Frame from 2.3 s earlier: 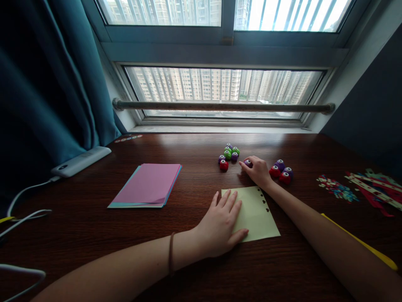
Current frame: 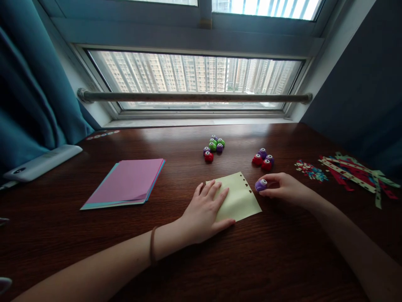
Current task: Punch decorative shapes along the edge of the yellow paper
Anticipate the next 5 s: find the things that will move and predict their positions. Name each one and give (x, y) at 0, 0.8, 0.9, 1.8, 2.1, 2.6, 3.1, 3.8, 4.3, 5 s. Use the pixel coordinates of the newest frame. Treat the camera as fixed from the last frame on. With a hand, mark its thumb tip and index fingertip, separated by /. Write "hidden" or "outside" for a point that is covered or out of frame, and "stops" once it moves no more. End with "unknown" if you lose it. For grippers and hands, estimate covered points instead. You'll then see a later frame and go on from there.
purple craft punch: (261, 185) (259, 185) (259, 185) (254, 187) (250, 192) (249, 194) (249, 194) (253, 196) stops
left hand: (235, 222)/(229, 190) (232, 216)/(228, 190) (232, 216)/(228, 190) (233, 217)/(224, 188) (233, 218)/(224, 187) (232, 217)/(224, 187) (232, 218)/(224, 186) (257, 217)/(261, 189) (258, 217)/(257, 191) (256, 218)/(256, 194)
right hand: (260, 193)/(257, 188) (260, 195)/(253, 186) (260, 195)/(253, 186) (256, 195)/(252, 187) (254, 197)/(249, 189) (252, 198)/(248, 193) (253, 200)/(248, 192) (265, 169)/(258, 172) (242, 159)/(240, 156) (237, 168)/(239, 164)

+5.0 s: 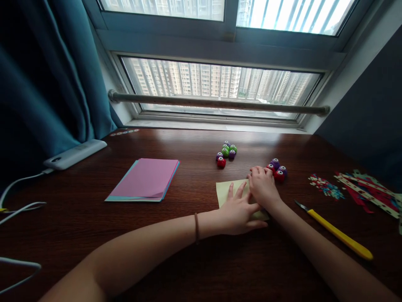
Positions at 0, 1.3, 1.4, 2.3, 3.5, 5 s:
purple craft punch: (269, 206) (269, 206) (269, 206) (278, 179) (259, 194) (249, 186)
yellow craft knife: (336, 232) (336, 232) (336, 232) (336, 232) (336, 232) (291, 221)
left hand: (269, 229)/(269, 204) (262, 219)/(265, 195) (259, 217)/(259, 192) (259, 218)/(257, 192) (262, 203)/(254, 193) (258, 195)/(243, 186)
right hand: (250, 176)/(251, 172) (269, 198)/(263, 188) (271, 207)/(264, 193) (278, 182)/(274, 178) (277, 201)/(281, 205) (265, 202)/(261, 203)

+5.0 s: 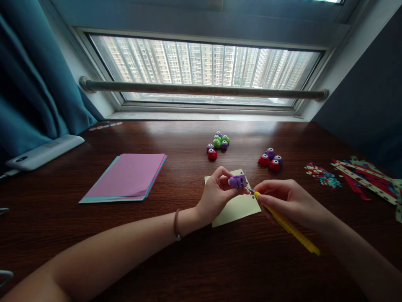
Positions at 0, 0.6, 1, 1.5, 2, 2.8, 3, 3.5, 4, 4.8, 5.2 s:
purple craft punch: (237, 181) (235, 175) (233, 170) (251, 190) (266, 173) (271, 165) stops
yellow craft knife: (285, 222) (276, 172) (299, 205) (308, 226) stops
left hand: (249, 190)/(232, 181) (244, 181)/(232, 176) (238, 176)/(234, 171) (251, 198)/(252, 178) (253, 214)/(256, 200) (254, 218)/(257, 210) (254, 218)/(257, 210) (254, 218)/(257, 211) (254, 218)/(257, 212) (237, 226)/(243, 199) (229, 229)/(231, 190)
right hand: (256, 198)/(252, 199) (273, 172)/(272, 169) (281, 184)/(286, 185) (263, 181)/(258, 182) (265, 173)/(268, 168) (253, 188)/(253, 186) (254, 188)/(254, 189) (308, 160)/(308, 161) (331, 159)/(329, 160) (296, 199)/(298, 191) (248, 176)/(248, 170)

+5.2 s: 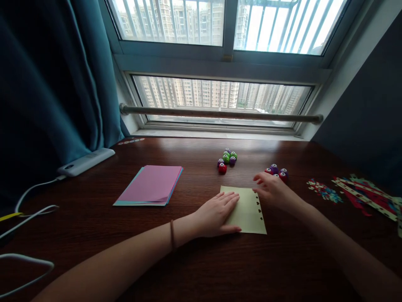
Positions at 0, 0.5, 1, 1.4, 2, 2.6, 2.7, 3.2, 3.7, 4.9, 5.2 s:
purple craft punch: (232, 161) (232, 161) (232, 161) (232, 161) (234, 161) (267, 187) (269, 194) (271, 205) stops
red craft punch: (222, 169) (224, 168) (248, 178) (226, 170) stops
right hand: (255, 187)/(255, 182) (224, 170)/(224, 168) (246, 184)/(247, 178) (225, 173)/(226, 170) (232, 164)/(232, 158) (265, 194)/(264, 182) (267, 196)/(266, 187) (271, 215)/(265, 205) (268, 219)/(268, 212) (266, 216)/(271, 211) (267, 216)/(271, 211)

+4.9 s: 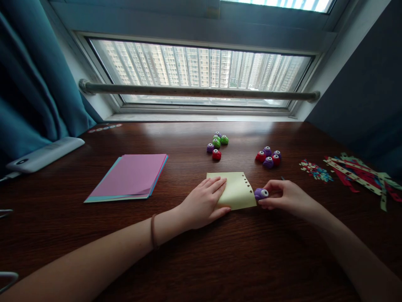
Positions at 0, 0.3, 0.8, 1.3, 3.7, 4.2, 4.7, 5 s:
purple craft punch: (261, 194) (262, 193) (260, 197) (254, 201) hidden hidden (257, 203) (258, 204)
right hand: (258, 202)/(263, 197) (260, 203)/(263, 196) (258, 207)/(260, 199) (255, 206)/(253, 202) unknown

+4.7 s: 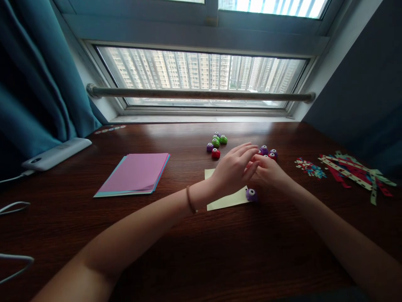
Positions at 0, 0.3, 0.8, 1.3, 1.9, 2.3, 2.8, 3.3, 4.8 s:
purple craft punch: (251, 195) (252, 196) (259, 174) (258, 172) (271, 165) stops
left hand: (261, 164)/(263, 154) (230, 201)/(233, 180) (230, 201)/(235, 182) (234, 214)/(235, 183) (231, 204)/(236, 186) (230, 199)/(236, 185) (230, 199)/(235, 185) (232, 207)/(234, 184) unknown
right hand: (242, 160)/(242, 165) (254, 208)/(250, 193) (263, 181)/(256, 177) (263, 174)/(256, 170) (271, 168)/(272, 163) (260, 176)/(261, 175) (250, 198)/(252, 199) (292, 163)/(293, 162) (313, 155)/(314, 154)

